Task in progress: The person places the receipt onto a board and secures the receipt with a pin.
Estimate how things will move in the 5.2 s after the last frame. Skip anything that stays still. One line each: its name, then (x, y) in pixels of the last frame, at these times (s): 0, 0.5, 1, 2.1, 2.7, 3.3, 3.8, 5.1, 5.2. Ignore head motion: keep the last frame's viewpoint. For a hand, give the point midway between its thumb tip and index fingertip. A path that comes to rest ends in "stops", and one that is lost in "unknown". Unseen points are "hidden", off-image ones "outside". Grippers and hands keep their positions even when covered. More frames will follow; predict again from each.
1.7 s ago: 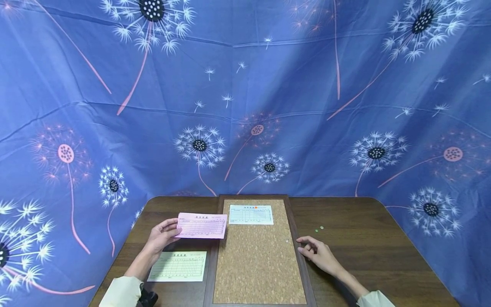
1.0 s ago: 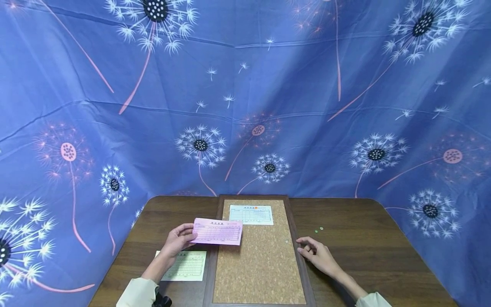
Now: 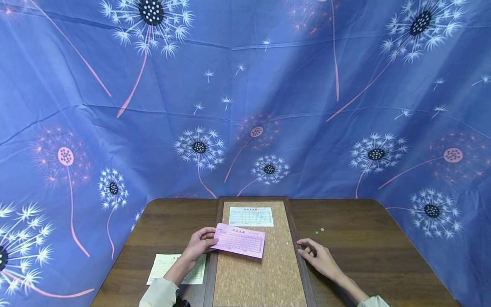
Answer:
pink receipt: (239, 240) (247, 242) (252, 241) (253, 239) (257, 243) (258, 246) (257, 248) (254, 244) (254, 244)
left hand: (221, 239) (229, 238) (234, 237) (235, 237) (238, 240) (239, 244) (238, 246) (235, 241) (234, 240)
right hand: (303, 250) (303, 251) (303, 250) (283, 239) (283, 243) (284, 246) (284, 246) (279, 243) (279, 243)

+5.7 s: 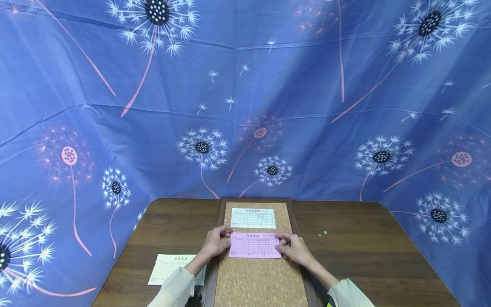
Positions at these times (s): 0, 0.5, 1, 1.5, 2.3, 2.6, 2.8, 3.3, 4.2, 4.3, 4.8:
green push pin: (320, 235) (320, 235) (320, 235) (320, 235) (319, 234) (318, 233) (318, 233) hidden hidden hidden (308, 234)
right hand: (281, 245) (282, 244) (304, 237) (327, 240) (327, 239) (326, 238) (327, 238) (328, 237) (327, 242) (327, 242) (315, 236)

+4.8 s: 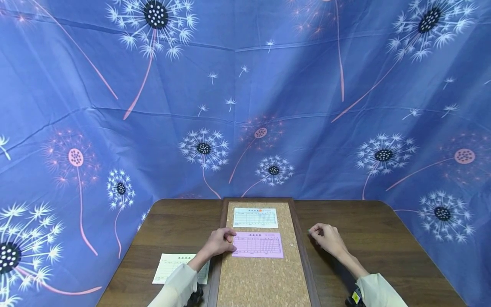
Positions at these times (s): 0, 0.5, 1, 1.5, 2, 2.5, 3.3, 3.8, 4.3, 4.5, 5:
green push pin: (310, 234) (294, 240) (291, 245) (285, 244) (275, 246) (279, 244) (274, 247) (274, 247) (273, 247) hidden hidden
right hand: (317, 235) (302, 243) (299, 247) (293, 248) (282, 250) (284, 251) (278, 253) stops

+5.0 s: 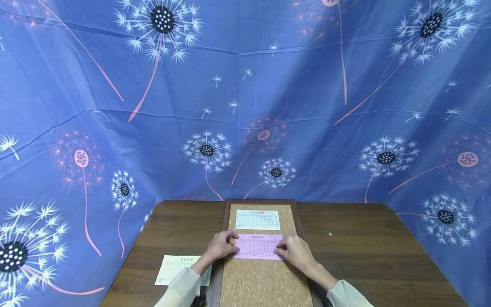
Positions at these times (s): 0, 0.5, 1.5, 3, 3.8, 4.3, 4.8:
right hand: (281, 253) (281, 254) (281, 255) (275, 253) (272, 248) (270, 249) (275, 248)

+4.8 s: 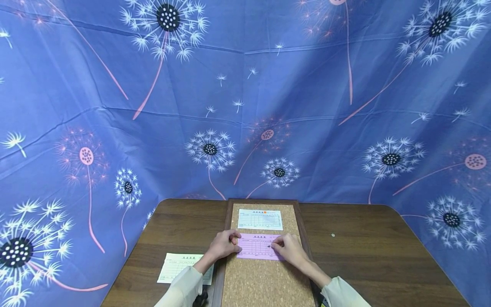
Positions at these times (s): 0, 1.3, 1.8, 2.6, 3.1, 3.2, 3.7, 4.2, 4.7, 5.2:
green push pin: (271, 246) (266, 250) (266, 249) (264, 246) (264, 235) (263, 234) (259, 234) stops
right hand: (277, 248) (270, 254) (270, 254) (270, 251) (269, 238) (268, 237) (264, 236) stops

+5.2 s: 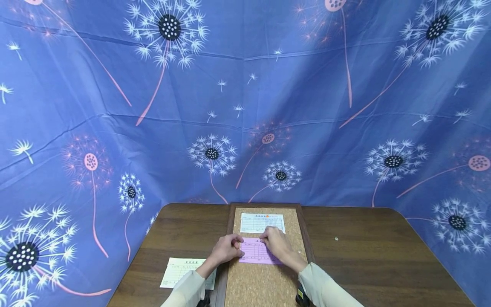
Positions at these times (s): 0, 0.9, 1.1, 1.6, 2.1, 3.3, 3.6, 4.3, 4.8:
left hand: (246, 252) (247, 252) (247, 252) (247, 252) (247, 252) (236, 268) (220, 272) (191, 270) (171, 267)
right hand: (265, 241) (265, 241) (265, 241) (266, 242) (265, 246) (281, 258) (298, 263) (317, 269) (317, 272)

